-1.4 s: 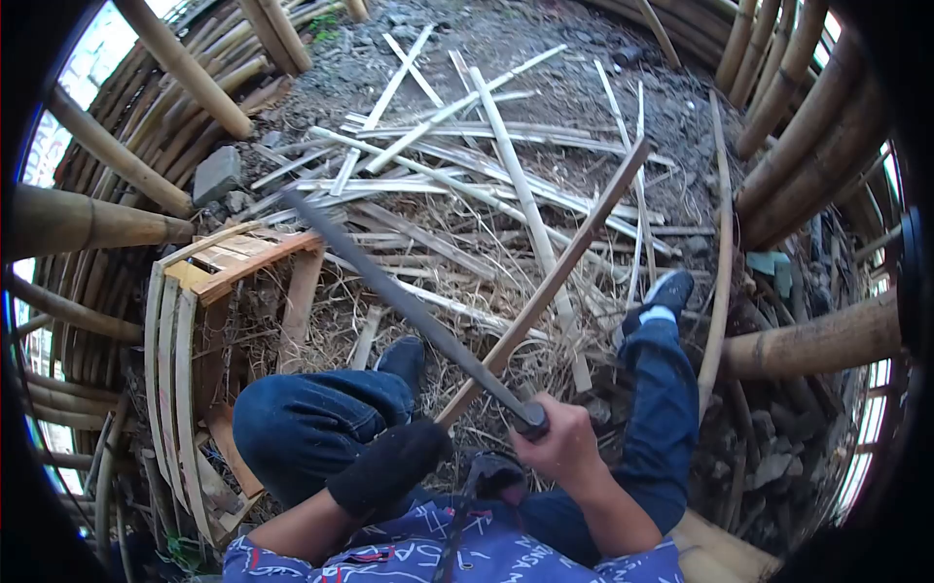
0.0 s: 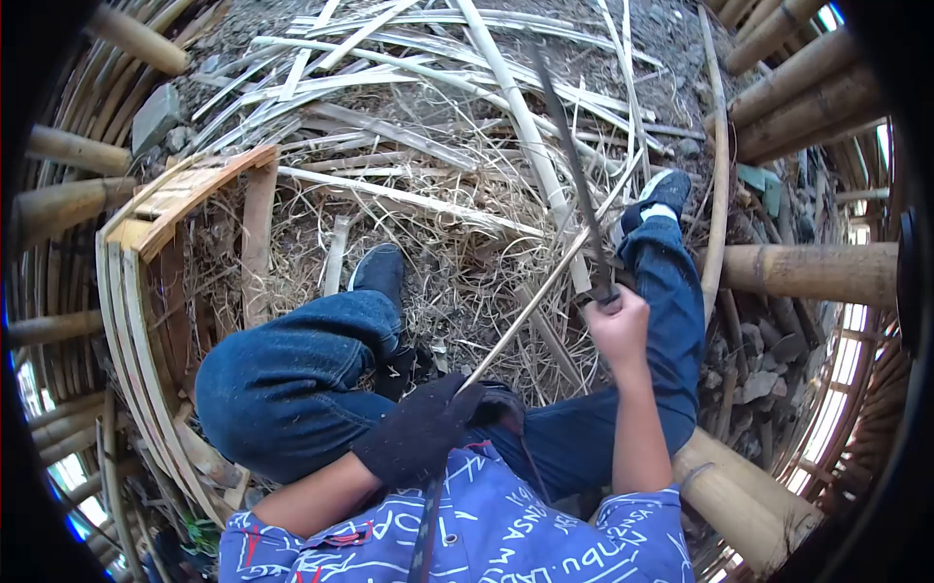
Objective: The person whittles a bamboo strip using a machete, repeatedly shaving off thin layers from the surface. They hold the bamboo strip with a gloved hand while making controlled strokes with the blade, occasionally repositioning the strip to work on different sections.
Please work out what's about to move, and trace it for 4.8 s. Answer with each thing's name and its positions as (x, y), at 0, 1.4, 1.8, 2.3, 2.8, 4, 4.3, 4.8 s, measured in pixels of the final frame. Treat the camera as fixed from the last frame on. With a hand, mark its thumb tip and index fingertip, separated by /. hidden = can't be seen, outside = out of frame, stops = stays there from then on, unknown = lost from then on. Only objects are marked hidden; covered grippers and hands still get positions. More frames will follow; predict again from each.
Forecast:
machete: (578, 178) (535, 200) (491, 224) (478, 229) (480, 231) (475, 275) (568, 222) (480, 179)
flat bamboo strip: (528, 309) (429, 93) (395, 104) (385, 109) (376, 114) (585, 253) (359, 122) (517, 188)
left hand: (476, 410)/(471, 395) (403, 306)/(405, 314) (374, 311)/(378, 314) (365, 309)/(370, 307) (353, 311)/(355, 306) (454, 349)/(448, 334) (350, 274)/(366, 302) (445, 296)/(442, 369)
right hand: (593, 294)/(599, 299) (563, 410)/(564, 395) (544, 425)/(544, 407) (541, 425)/(540, 410) (548, 422)/(551, 409) (554, 400)/(553, 386) (583, 360)/(583, 342) (535, 366)/(568, 344)

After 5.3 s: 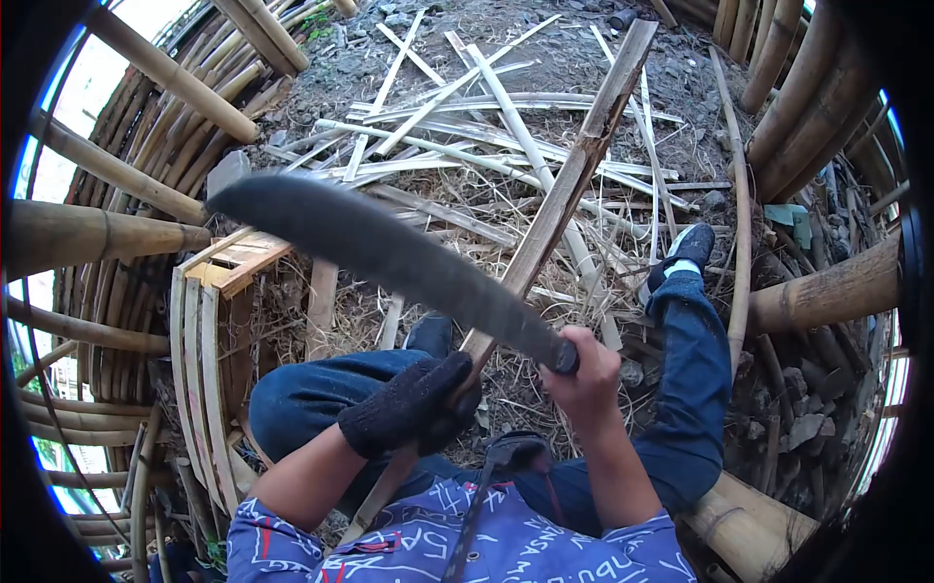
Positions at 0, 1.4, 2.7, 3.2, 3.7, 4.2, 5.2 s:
machete: (397, 262) (582, 162) (612, 262) (485, 288) (446, 299) (568, 211) (470, 277)
flat bamboo strip: (521, 273) (543, 306) (531, 317) (550, 316) (531, 333) (542, 337) (545, 340)
left hand: (467, 350)/(459, 407) (475, 381)/(476, 414) (517, 368)/(498, 379) (537, 377)/(517, 374) (509, 388)/(494, 376) (516, 398)/(490, 389) (516, 398)/(493, 386)
right hand: (547, 352)/(563, 329) (622, 281)/(636, 269) (594, 358)/(607, 355) (569, 386)/(584, 367) (551, 387)/(575, 356) (594, 346)/(614, 341) (561, 365)/(586, 358)

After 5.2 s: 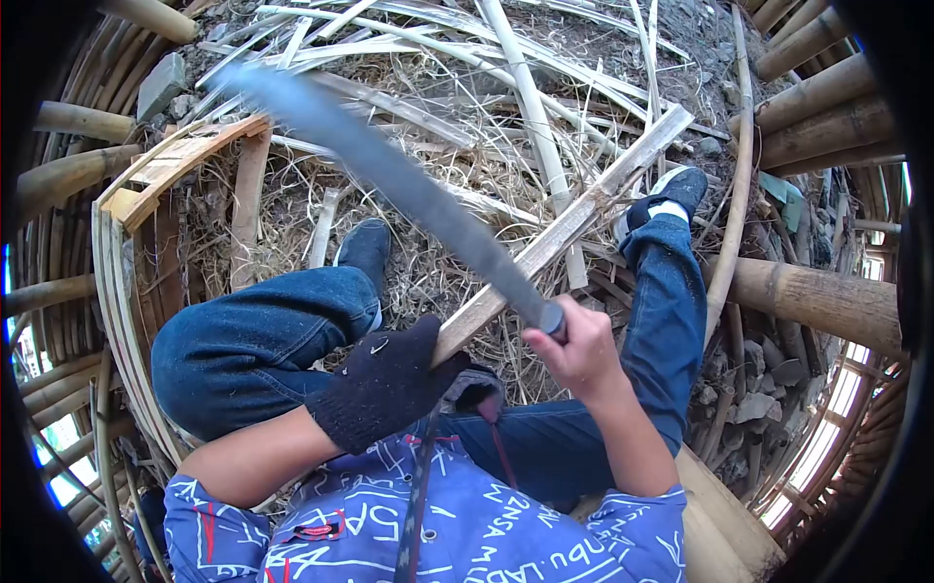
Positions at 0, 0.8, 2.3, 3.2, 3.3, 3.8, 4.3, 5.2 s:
machete: (409, 189) (535, 159) (605, 153) (510, 169) (480, 177) (535, 179) (497, 174) (388, 228)
flat bamboo strip: (504, 286) (495, 292) (485, 294) (481, 301) (486, 300) (485, 298) (474, 309) (471, 308)
left hand: (460, 359)/(432, 341) (450, 359)/(424, 344) (448, 353)/(420, 339) (452, 359)/(421, 347) (448, 361)/(418, 348) (445, 361)/(422, 341) (440, 367)/(415, 351) (440, 356)/(430, 362)
right hand: (524, 324)/(554, 312) (572, 287)/(600, 288) (604, 267)/(603, 293) (545, 285)/(573, 296) (541, 295)/(571, 303) (554, 278)/(579, 286) (551, 281)/(577, 290) (487, 335)/(523, 328)

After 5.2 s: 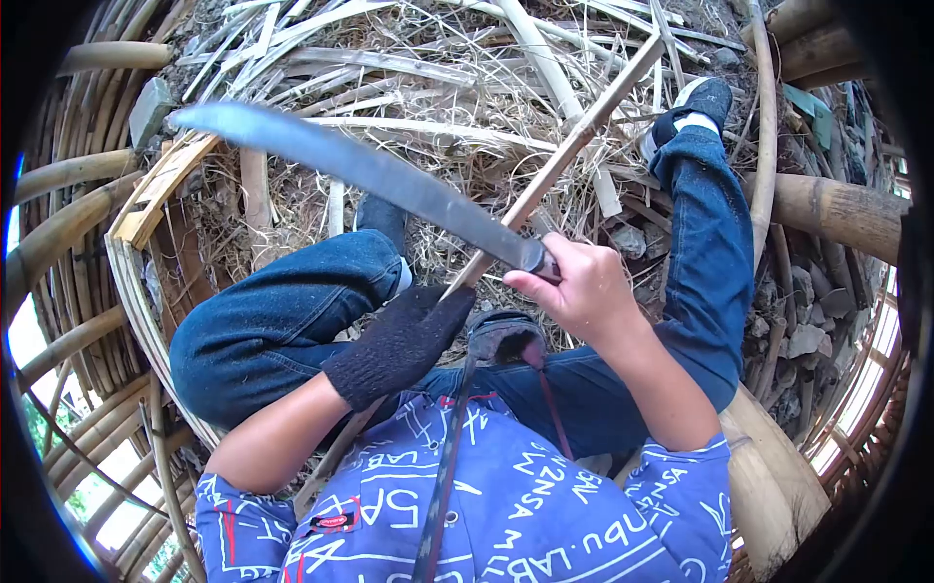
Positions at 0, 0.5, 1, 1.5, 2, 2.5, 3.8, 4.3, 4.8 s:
machete: (379, 175) (512, 118) (381, 187) (376, 196) (384, 167) (546, 105) (430, 119) (485, 71) (413, 163)
flat bamboo strip: (490, 248) (485, 251) (482, 256) (472, 263) (454, 253) (472, 238) (467, 215) (461, 199) (470, 231)
left hand: (461, 306)/(455, 314) (469, 294)/(459, 306) (470, 301)/(463, 295) (470, 305)/(457, 294) (447, 296)/(438, 288) (438, 309)/(442, 296) (422, 320)/(431, 306) (417, 318)/(426, 298) (451, 308)/(433, 318)
right hand: (507, 274)/(551, 262) (555, 224)/(579, 245) (517, 276)/(561, 260) (523, 273)/(569, 252) (500, 267)/(543, 261) (574, 205)/(589, 225) (556, 236)/(585, 216) (577, 217)/(602, 218) (558, 242)/(603, 221)

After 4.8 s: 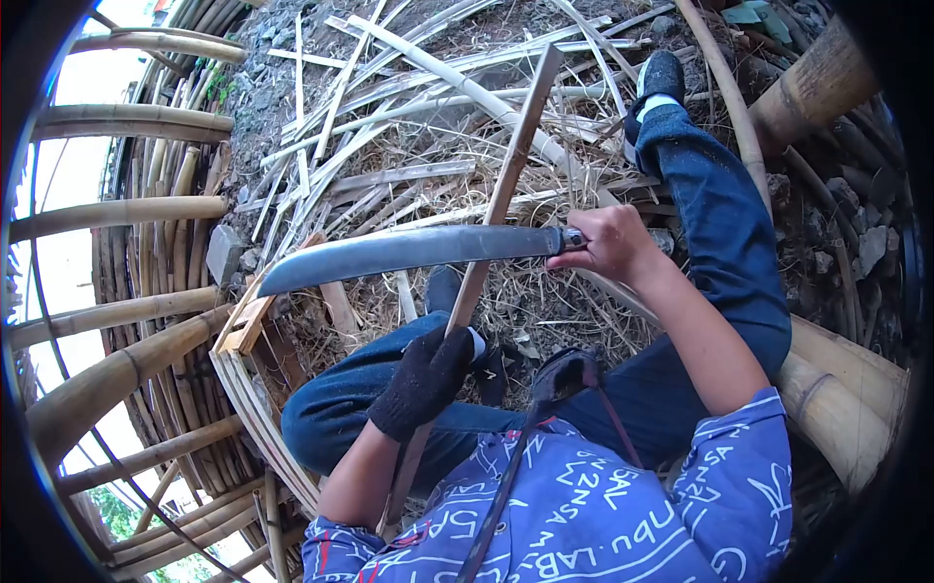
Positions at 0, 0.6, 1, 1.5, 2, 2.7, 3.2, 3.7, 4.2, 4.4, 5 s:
machete: (423, 246) (426, 153) (386, 296) (492, 122) (512, 55) (394, 285) (475, 106) (433, 173) (436, 208) (421, 216) (439, 187)
flat bamboo strip: (473, 280) (458, 271) (452, 265) (475, 272) (471, 250) (481, 296) (464, 306) (481, 307) (476, 311) (477, 313) (479, 319)
left hand: (471, 337)/(468, 351) (462, 351)/(455, 345) (466, 332)/(467, 364) (469, 358)/(480, 399) (453, 378)/(461, 413) (469, 385)/(483, 388) (458, 409)/(460, 407) (461, 430)/(461, 410) (463, 431)/(459, 417) (460, 441)/(457, 420) (456, 441)/(458, 435)
right hand: (546, 266)/(587, 235) (537, 238)/(576, 240) (522, 328)/(552, 301) (569, 273)/(555, 238) (580, 231)/(591, 201) (535, 312)/(568, 272) (577, 205)/(613, 208) (555, 244)/(597, 228) (554, 254)/(596, 233) (552, 258)/(594, 237) (562, 238)/(599, 221)

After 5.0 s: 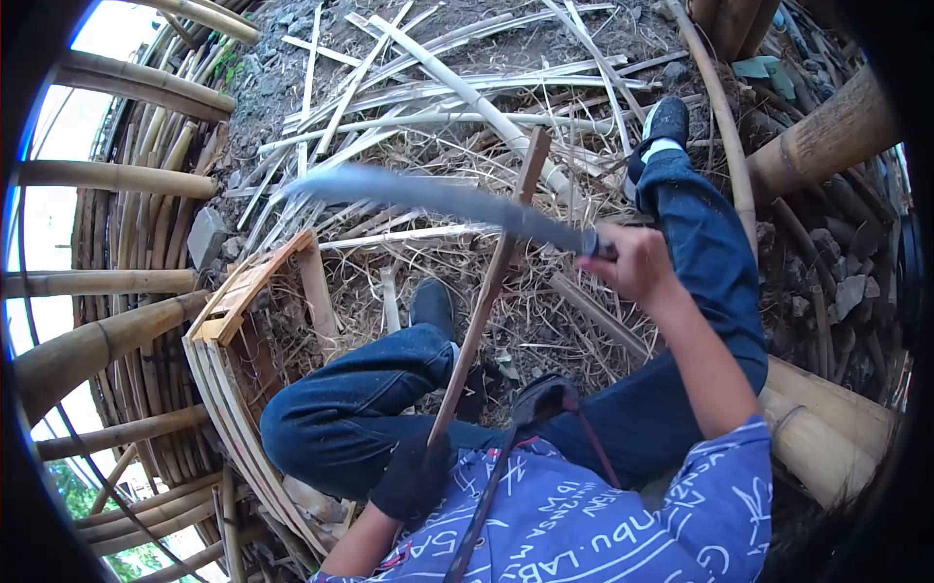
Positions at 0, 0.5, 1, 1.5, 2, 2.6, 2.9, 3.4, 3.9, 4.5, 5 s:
machete: (455, 201) (446, 179) (421, 231) (407, 271) (386, 318) (400, 256) (418, 252) (423, 267) (426, 259) (403, 303) (411, 273)
flat bamboo strip: (473, 335) (475, 333) (469, 335) (473, 327) (476, 336) (480, 322) (476, 349) (468, 353) (466, 350) (462, 359) (460, 358)
left hand: (441, 454)/(444, 448) (448, 453)/(444, 447) (449, 446)/(447, 447) (468, 404)/(472, 407) (475, 370)/(480, 393) (463, 386)/(471, 398) (460, 420)/(461, 416) (457, 425)/(456, 415) (455, 421)/(451, 418) (450, 436)/(445, 417) (452, 450)/(444, 429)
right hand: (570, 265)/(603, 253) (580, 247)/(609, 241) (542, 301)/(582, 291) (528, 325)/(564, 308) (506, 354)/(549, 331) (520, 333)/(550, 317) (530, 318)/(564, 307) (526, 315)/(567, 304) (527, 311)/(571, 295) (524, 317)/(564, 298) (531, 296)/(569, 285)

